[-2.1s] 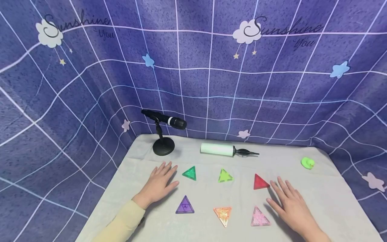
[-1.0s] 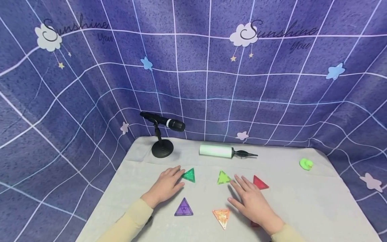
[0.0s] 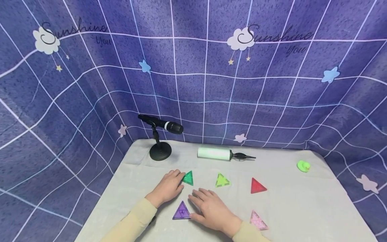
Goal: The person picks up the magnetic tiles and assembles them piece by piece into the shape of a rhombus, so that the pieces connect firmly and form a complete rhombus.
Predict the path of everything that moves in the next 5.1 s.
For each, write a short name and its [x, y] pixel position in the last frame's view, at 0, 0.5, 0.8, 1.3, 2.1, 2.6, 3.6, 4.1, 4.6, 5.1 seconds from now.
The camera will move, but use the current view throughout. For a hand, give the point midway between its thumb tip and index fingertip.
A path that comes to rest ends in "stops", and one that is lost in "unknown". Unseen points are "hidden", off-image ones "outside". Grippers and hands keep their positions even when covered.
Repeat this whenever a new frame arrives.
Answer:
dark green triangular magnetic tile: [189, 179] [189, 179] [189, 179] [188, 179] [188, 179] [187, 180] [183, 179] [181, 181] [181, 183] [181, 184]
purple triangular magnetic tile: [182, 212] [182, 212] [180, 213] [180, 213] [180, 213] [180, 213] [185, 202] [186, 196] [187, 193] [187, 192]
left hand: [180, 179] [179, 180] [179, 180] [180, 180] [179, 180] [177, 179] [174, 184] [173, 188] [173, 191] [173, 193]
right hand: [186, 205] [176, 214] [175, 214] [176, 211] [177, 213] [177, 213] [180, 200] [181, 193] [183, 190] [182, 190]

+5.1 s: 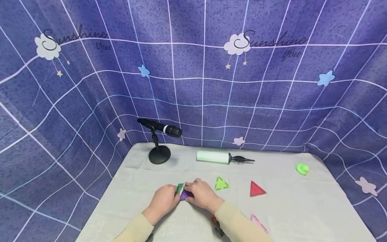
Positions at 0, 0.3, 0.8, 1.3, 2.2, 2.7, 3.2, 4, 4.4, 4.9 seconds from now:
right hand: [181, 193] [181, 193] [181, 194] [181, 194] [182, 194] [196, 186] [214, 182] [217, 181] [218, 182] [221, 185]

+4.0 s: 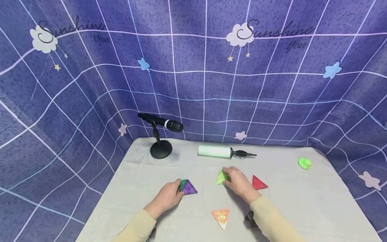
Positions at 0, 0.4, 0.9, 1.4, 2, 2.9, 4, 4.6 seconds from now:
lime green triangular magnetic tile: [222, 178] [223, 178] [223, 180] [223, 180] [223, 180] [212, 180] [197, 181] [193, 181]
right hand: [219, 176] [220, 177] [223, 180] [223, 183] [223, 184] [213, 186] [196, 187] [191, 188]

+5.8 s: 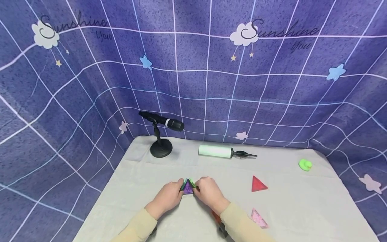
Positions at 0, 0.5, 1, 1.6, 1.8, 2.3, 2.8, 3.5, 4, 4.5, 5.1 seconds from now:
left hand: [179, 190] [180, 190] [180, 190] [179, 190] [178, 191] [176, 195] [191, 206] [210, 213] [213, 216] stops
right hand: [191, 190] [192, 189] [191, 189] [190, 189] [190, 189] [198, 189] [214, 184] [242, 181] [247, 185] stops

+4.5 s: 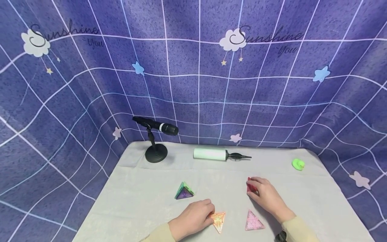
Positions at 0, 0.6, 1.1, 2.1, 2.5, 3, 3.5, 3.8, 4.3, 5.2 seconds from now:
orange triangular magnetic tile: [218, 220] [217, 220] [214, 218] [212, 198] [212, 195] stops
red triangular magnetic tile: [252, 187] [251, 188] [246, 190] [228, 197] [223, 198] [218, 199] stops
left hand: [209, 218] [209, 218] [204, 217] [203, 203] [205, 201] [204, 200] [205, 200] [205, 201] stops
right hand: [244, 187] [242, 187] [238, 189] [219, 195] [214, 197] [210, 197] [208, 196] [208, 196] [209, 196] [233, 202]

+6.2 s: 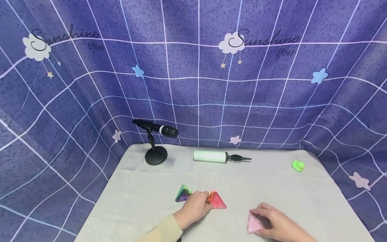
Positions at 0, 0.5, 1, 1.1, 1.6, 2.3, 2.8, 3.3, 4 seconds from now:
pink triangular magnetic tile: [254, 225] [253, 222] [250, 218] [251, 217] [249, 212] [238, 206] [231, 199] [224, 196] [222, 196]
right hand: [248, 223] [248, 220] [249, 220] [249, 220] [247, 216] [238, 213] [229, 206] [223, 202] [221, 202]

